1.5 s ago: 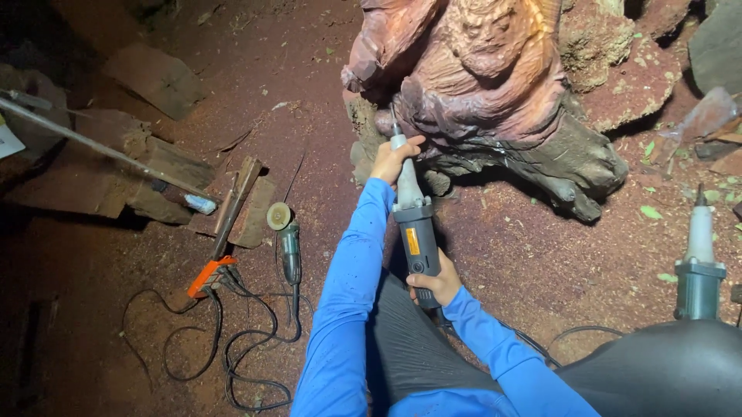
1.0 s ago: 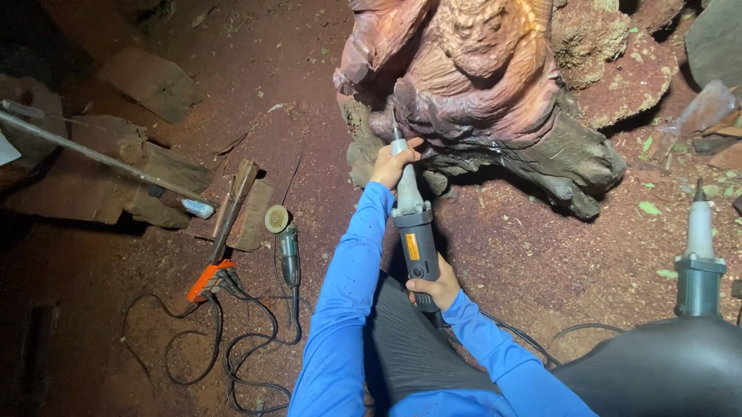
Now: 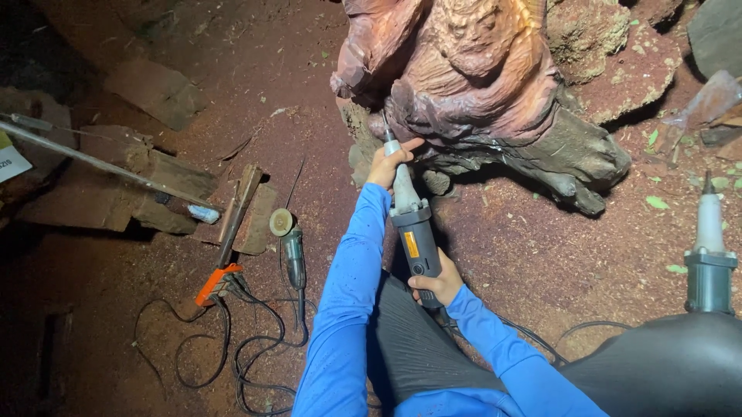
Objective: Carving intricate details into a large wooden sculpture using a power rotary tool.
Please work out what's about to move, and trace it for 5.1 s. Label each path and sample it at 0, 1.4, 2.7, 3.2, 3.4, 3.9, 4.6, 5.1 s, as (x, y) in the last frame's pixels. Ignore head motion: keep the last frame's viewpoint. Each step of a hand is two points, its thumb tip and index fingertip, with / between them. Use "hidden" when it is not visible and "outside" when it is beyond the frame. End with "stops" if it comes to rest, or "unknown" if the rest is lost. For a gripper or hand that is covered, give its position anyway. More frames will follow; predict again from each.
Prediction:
gray rotary grinder with orange label: (412, 222) (413, 233) (421, 233) (423, 237) (425, 236) (430, 238) (438, 240) (443, 240)
left hand: (408, 156)/(412, 157) (413, 167)/(413, 155) (425, 166)/(415, 155) (430, 168)/(423, 164) (431, 169)/(426, 166) (437, 173)/(433, 172) (446, 174)/(441, 174) (450, 176)/(445, 175)
right hand: (410, 280)/(418, 262) (404, 289)/(413, 267) (411, 288)/(420, 268) (415, 293)/(423, 273) (414, 293)/(421, 271) (417, 294)/(425, 274) (427, 295)/(436, 277) (432, 296)/(442, 278)

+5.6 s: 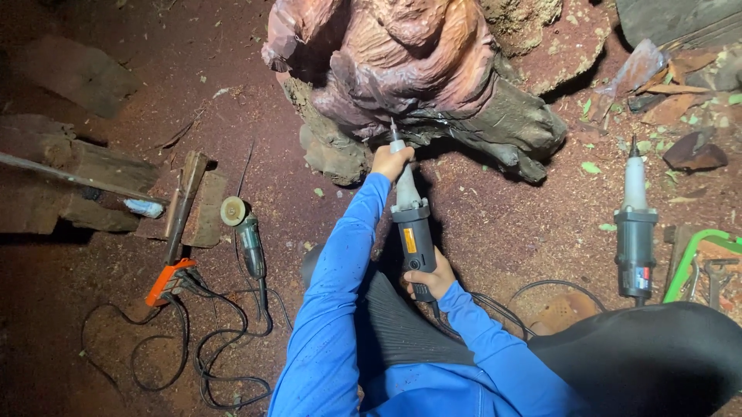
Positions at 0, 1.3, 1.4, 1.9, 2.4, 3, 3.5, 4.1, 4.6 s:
gray rotary grinder with orange label: (412, 219) (417, 221) (416, 221) (416, 222) (476, 201) (476, 188) (477, 193) (490, 194) (486, 190)
left hand: (411, 155)/(408, 155) (420, 158)/(415, 157) (418, 158)/(413, 158) (419, 157)/(414, 157) (441, 136)/(445, 133) (444, 124)/(447, 120) (444, 132)/(446, 128) (453, 130)/(459, 124) (449, 135)/(449, 139)
right hand: (404, 275)/(414, 257) (407, 277)/(417, 261) (406, 276)/(417, 261) (406, 276)/(416, 261) (505, 279)/(503, 213) (501, 269)/(497, 208) (504, 269)/(500, 208) (518, 274)/(514, 211) (518, 267)/(512, 208)

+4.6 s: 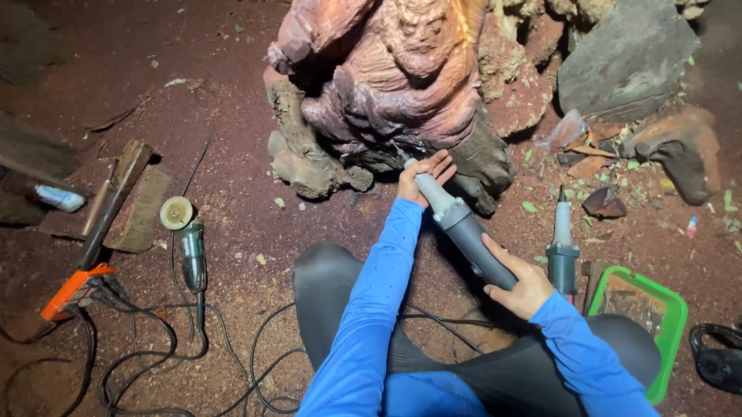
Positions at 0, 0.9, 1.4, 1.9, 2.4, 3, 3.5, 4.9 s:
gray rotary grinder with orange label: (457, 220) (463, 225) (476, 234) (476, 231) (477, 231) (478, 233) (482, 232) (480, 225)
left hand: (425, 166)/(425, 170) (432, 168)/(443, 158) (448, 163)/(462, 156) (451, 165)/(456, 164) (459, 165)/(467, 159) (460, 166)/(469, 159) (461, 167)/(474, 154) (458, 158)/(466, 148)
right hand: (482, 293)/(481, 239) (487, 298)/(489, 242) (499, 308)/(502, 252) (497, 309)/(502, 251) (496, 312)/(506, 254) (494, 311)/(506, 253) (506, 311)/(513, 253) (494, 297)/(502, 242)

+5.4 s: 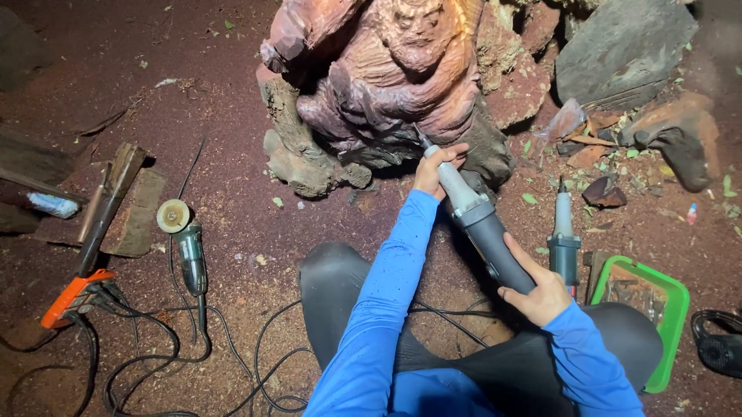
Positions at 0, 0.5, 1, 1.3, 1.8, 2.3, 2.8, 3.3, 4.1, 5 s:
gray rotary grinder with orange label: (479, 220) (478, 221) (478, 219) (467, 219) (478, 222) (473, 223) (471, 232) (470, 227) (459, 220) (467, 223)
left hand: (453, 154)/(461, 144) (455, 158)/(465, 144) (446, 156)/(459, 144) (436, 159)/(444, 155) (451, 160)/(456, 151) (446, 160)/(452, 156) (452, 167)/(454, 156) (449, 162)/(455, 156) (427, 162)/(432, 163) (440, 163)/(446, 158)
right hand: (493, 291)/(500, 233) (496, 296)/(501, 238) (499, 293)/(502, 235) (494, 291)/(493, 233) (498, 295)/(503, 238) (495, 297)/(499, 239) (484, 303)/(492, 246) (481, 298)/(490, 241) (486, 289)/(483, 233) (490, 295)/(492, 238)

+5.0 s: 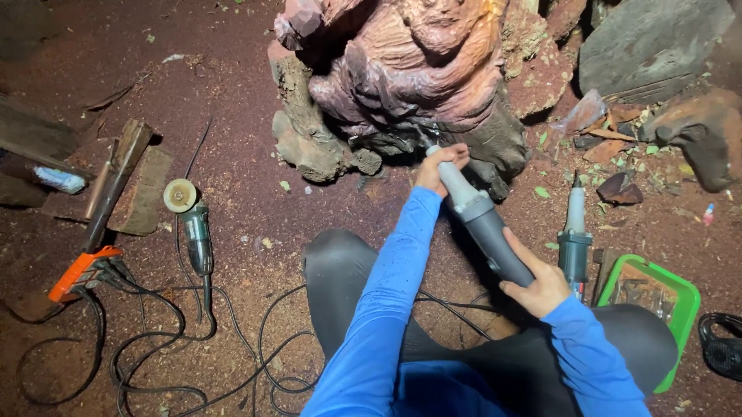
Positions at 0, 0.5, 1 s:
gray rotary grinder with orange label: (479, 214) (464, 172) (462, 168)
left hand: (454, 153)/(460, 148) (410, 131)/(415, 137) (412, 126)/(415, 130)
right hand: (499, 287)/(504, 231) (530, 236)/(494, 185) (528, 232)/(491, 178)

